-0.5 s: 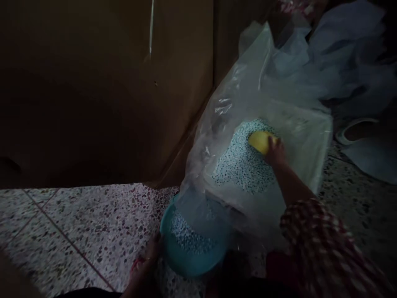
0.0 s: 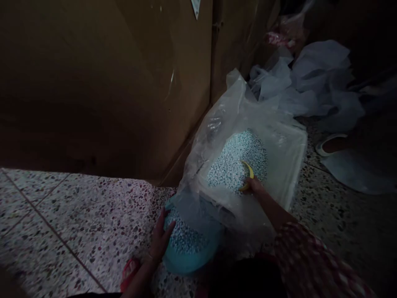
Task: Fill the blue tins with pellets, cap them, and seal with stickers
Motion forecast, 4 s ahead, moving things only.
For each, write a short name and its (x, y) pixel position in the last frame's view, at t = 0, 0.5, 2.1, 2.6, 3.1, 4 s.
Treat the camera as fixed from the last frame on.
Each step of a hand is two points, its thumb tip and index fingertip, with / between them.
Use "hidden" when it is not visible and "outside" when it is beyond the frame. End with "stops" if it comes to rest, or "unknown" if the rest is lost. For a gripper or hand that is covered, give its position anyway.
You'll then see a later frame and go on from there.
yellow scoop bowl: (245, 157) (238, 166) (186, 248) (252, 172) (241, 173) (200, 250)
left hand: (173, 221)/(165, 208) (189, 205)/(189, 197) (178, 191)/(186, 185) (174, 202)/(184, 194) (177, 202)/(184, 194) (180, 193)/(187, 182)

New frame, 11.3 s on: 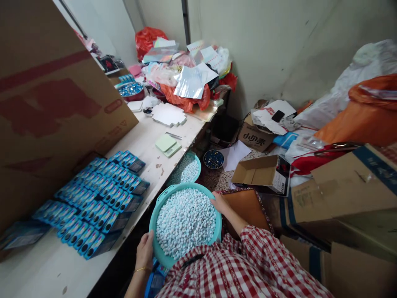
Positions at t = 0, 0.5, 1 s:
teal plastic basin of pellets: (185, 224) (191, 185) (212, 154)
right hand: (211, 199)/(210, 199) (219, 176)/(218, 176) (233, 151)/(233, 152)

